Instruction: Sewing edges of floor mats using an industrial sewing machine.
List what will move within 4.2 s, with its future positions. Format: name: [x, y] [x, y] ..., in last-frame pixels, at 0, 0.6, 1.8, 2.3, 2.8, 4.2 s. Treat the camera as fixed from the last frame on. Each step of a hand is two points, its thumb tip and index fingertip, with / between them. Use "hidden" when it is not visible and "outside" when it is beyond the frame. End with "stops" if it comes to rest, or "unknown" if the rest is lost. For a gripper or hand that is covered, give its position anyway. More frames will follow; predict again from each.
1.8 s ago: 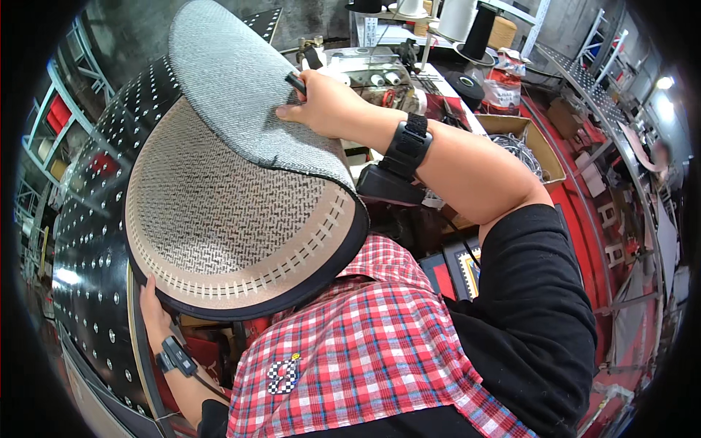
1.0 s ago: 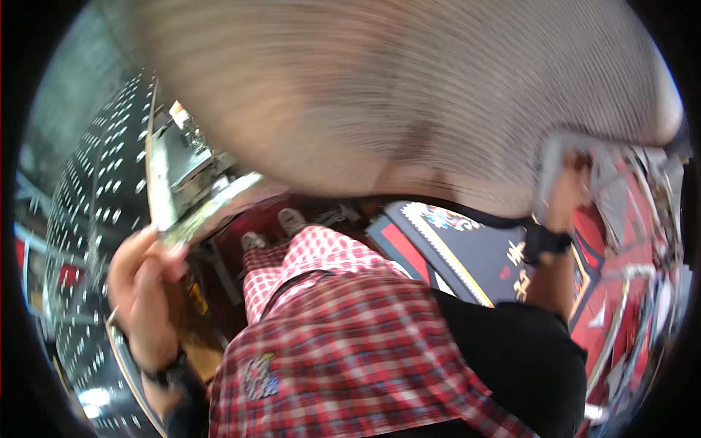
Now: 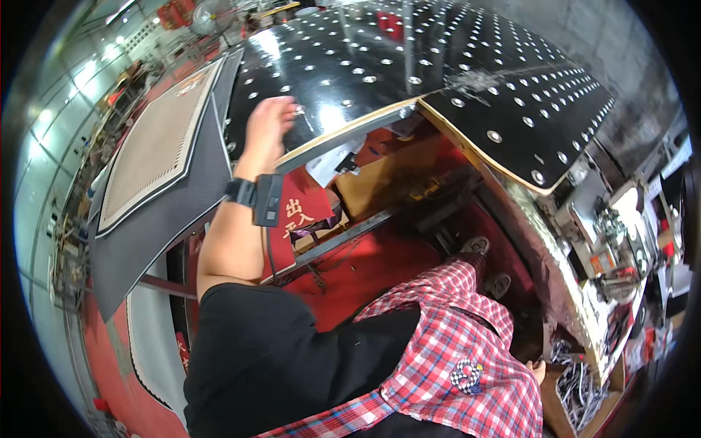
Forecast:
rectangular Lucky Home mat: [153, 148] [154, 139] [641, 307] [600, 256] [581, 217] [509, 198]
small dark thread snips: hidden [541, 350] [599, 294] [527, 224] [564, 196] [565, 250]
left hand: [284, 101]/[288, 101] [171, 169]/[164, 170] [567, 346]/[565, 344] unknown
right hand: [531, 365]/[534, 368] [533, 349]/[536, 350] [585, 289]/[585, 293] [512, 248]/[527, 225] [552, 198]/[540, 187] [553, 241]/[556, 228]

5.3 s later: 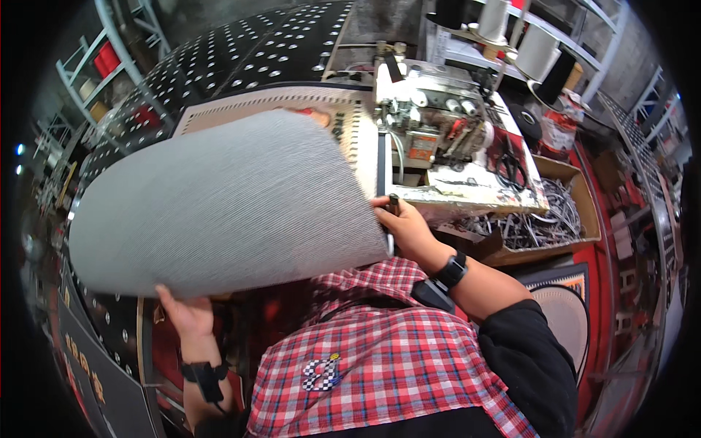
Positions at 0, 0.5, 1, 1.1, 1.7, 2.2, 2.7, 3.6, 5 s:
rectangular Lucky Home mat: [235, 203] [232, 187] [244, 177] [242, 178] [285, 191] [277, 189] [273, 148] [281, 94] [272, 84]
small dark thread snips: [393, 205] hidden hidden hidden [400, 225] [393, 224] [392, 216] [424, 196] hidden
thin trimmed mat-edge strip: [399, 153] [399, 153] [399, 153] [399, 153] [399, 153] [399, 153] [403, 158] [411, 166] [517, 151]
left hand: [155, 285]/[170, 263] [176, 242]/[193, 216] [148, 226]/[172, 211] [152, 225]/[173, 209] [127, 222]/[124, 199] [82, 269]/[101, 237] [140, 226]/[145, 221] [175, 147]/[175, 162] [169, 136]/[172, 152]
right hand: [375, 211]/[370, 206] [395, 229]/[394, 225] [403, 237]/[399, 240] [405, 239]/[400, 243] [382, 234]/[373, 223] [375, 235]/[367, 222] [375, 222]/[367, 216] [410, 198]/[415, 195] [608, 171]/[602, 175]

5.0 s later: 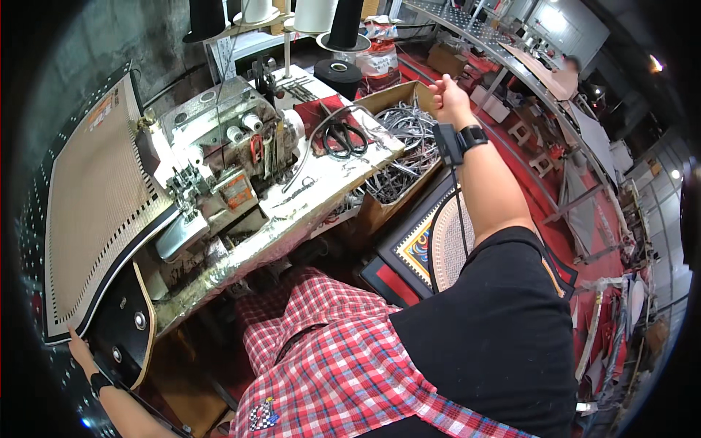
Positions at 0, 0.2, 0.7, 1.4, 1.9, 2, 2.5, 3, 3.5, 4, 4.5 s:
rectangular Lucky Home mat: [96, 203] [99, 206] [92, 335] [141, 417] [177, 403] [180, 404] [170, 385] [146, 337] [116, 306] [106, 245] [100, 214]
small dark thread snips: hidden [422, 96] [339, 153] [220, 256] [236, 254] [235, 256] [239, 245] [244, 254] [239, 263] [258, 235] [239, 230]
thin trimmed mat-edge strip: [334, 115] [357, 128] hidden hidden hidden hidden hidden hidden hidden hidden hidden
thin trimmed mat-edge strip: hidden hidden hidden hidden hidden hidden hidden [219, 241] [219, 241] [220, 229] [218, 224]
right hand: [444, 75]/[438, 82] [422, 74]/[420, 89] [335, 90]/[339, 113] [218, 271]/[210, 254] [231, 267]/[228, 261] [226, 272]/[225, 268] [229, 260]/[238, 253] [233, 271]/[242, 266] [228, 275]/[238, 269] [242, 243]/[245, 246] [234, 238]/[240, 235]

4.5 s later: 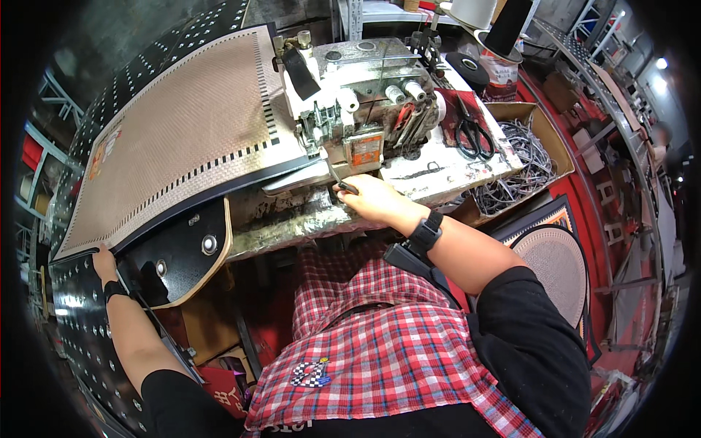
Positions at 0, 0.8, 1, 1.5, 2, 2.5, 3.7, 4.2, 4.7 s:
rectangular Lucky Home mat: [181, 126] [161, 142] [157, 145] [162, 130] [169, 131] [142, 180] [178, 316] [195, 351] [192, 330]
small dark thread snips: [346, 188] [346, 185] [350, 182] [449, 133] [568, 92] [452, 131] [331, 206] [334, 206] [331, 198]
thin trimmed mat-edge strip: [334, 175] [374, 142] [381, 136] [409, 114] [533, 118] hidden hidden hidden hidden
right hand: [339, 194]/[344, 193] [338, 196]/[338, 190] [339, 191]/[342, 190] [428, 135]/[425, 138] [562, 89]/[566, 84] [442, 137]/[444, 136] [317, 221]/[302, 208] [316, 223]/[306, 214] [317, 208]/[313, 205]

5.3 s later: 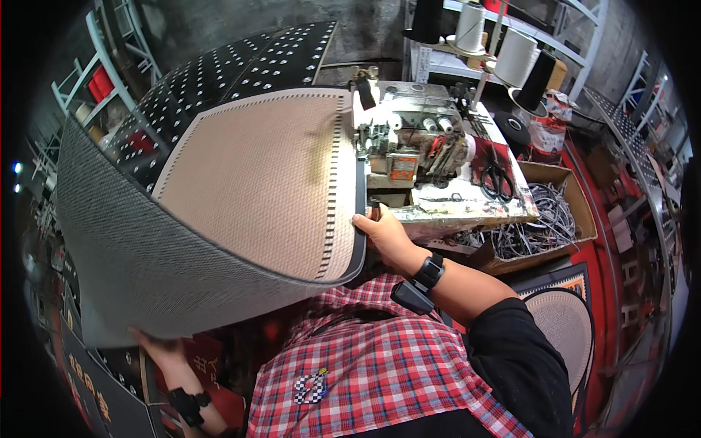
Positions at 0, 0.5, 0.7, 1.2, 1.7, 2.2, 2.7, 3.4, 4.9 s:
rectangular Lucky Home mat: [225, 219] [236, 200] [229, 198] [250, 183] [264, 144] [274, 108] [267, 103] [245, 117] [219, 264]
small dark thread snips: [375, 211] [374, 219] [374, 223] [374, 231] [373, 228] [392, 225] [391, 227] [386, 201] [372, 189]
left hand: [128, 328]/[142, 313] [148, 257]/[161, 244] [154, 235]/[165, 225] [96, 265]/[109, 241] [148, 223]/[153, 219] [170, 173]/[168, 189] [174, 160]/[174, 178] [147, 181]/[152, 196] [124, 370]/[138, 378]
right hand: [354, 215]/[364, 217] [373, 228]/[369, 226] [379, 225]/[374, 226] [357, 234]/[350, 236] [360, 227]/[358, 241] [381, 222]/[383, 242] [380, 224]/[386, 241] [370, 202]/[364, 204] [354, 196]/[352, 191]

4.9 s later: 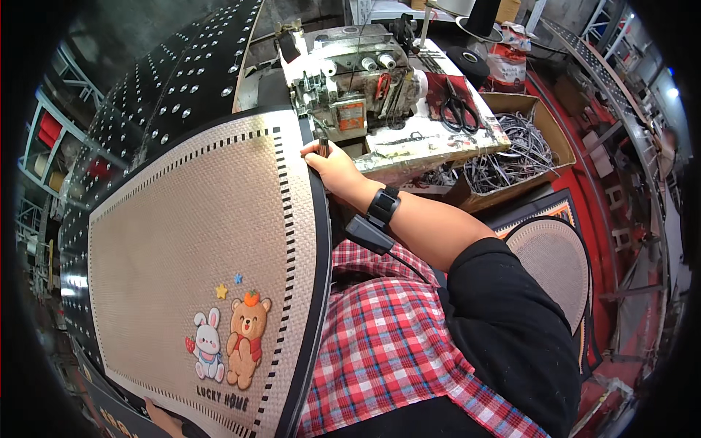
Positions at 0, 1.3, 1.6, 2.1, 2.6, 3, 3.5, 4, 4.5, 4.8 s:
rectangular Lucky Home mat: [192, 263] [190, 159] [194, 134] [191, 115] [174, 122] [150, 145] [163, 139] [168, 131] [155, 136] [155, 128]
small dark thread snips: [323, 147] [328, 162] [331, 160] [361, 144] [380, 136] [388, 117] [405, 116] [385, 117] [312, 142] [269, 121]
left hand: [144, 399]/[159, 402] [115, 265]/[121, 263] [113, 234]/[119, 235] [118, 196]/[118, 208] [110, 206]/[114, 218] [100, 226]/[94, 219] [252, 123]/[262, 100] [256, 109]/[259, 92] [255, 109]/[256, 89] [254, 109]/[256, 86]
right hand: [307, 157]/[303, 153] [311, 172]/[304, 171] [314, 166]/[308, 166] [344, 147]/[348, 154] [369, 130]/[372, 146] [385, 93]/[384, 109] [405, 93]/[403, 109] [385, 97]/[382, 111] [300, 111]/[291, 125] [272, 99]/[262, 126]

